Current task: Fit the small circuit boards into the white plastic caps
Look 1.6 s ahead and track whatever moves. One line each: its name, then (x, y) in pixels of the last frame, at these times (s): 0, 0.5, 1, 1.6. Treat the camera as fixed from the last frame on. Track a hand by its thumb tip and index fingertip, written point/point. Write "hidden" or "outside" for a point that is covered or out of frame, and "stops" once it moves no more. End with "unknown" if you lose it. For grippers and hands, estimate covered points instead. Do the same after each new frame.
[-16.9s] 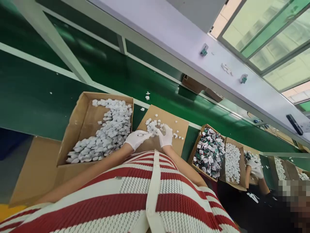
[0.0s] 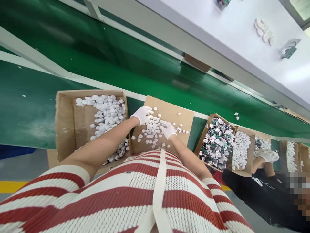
left hand: (150, 115)/(152, 113) (163, 125)/(163, 119) unknown
right hand: (162, 122)/(163, 120) (179, 118)/(177, 114) unknown

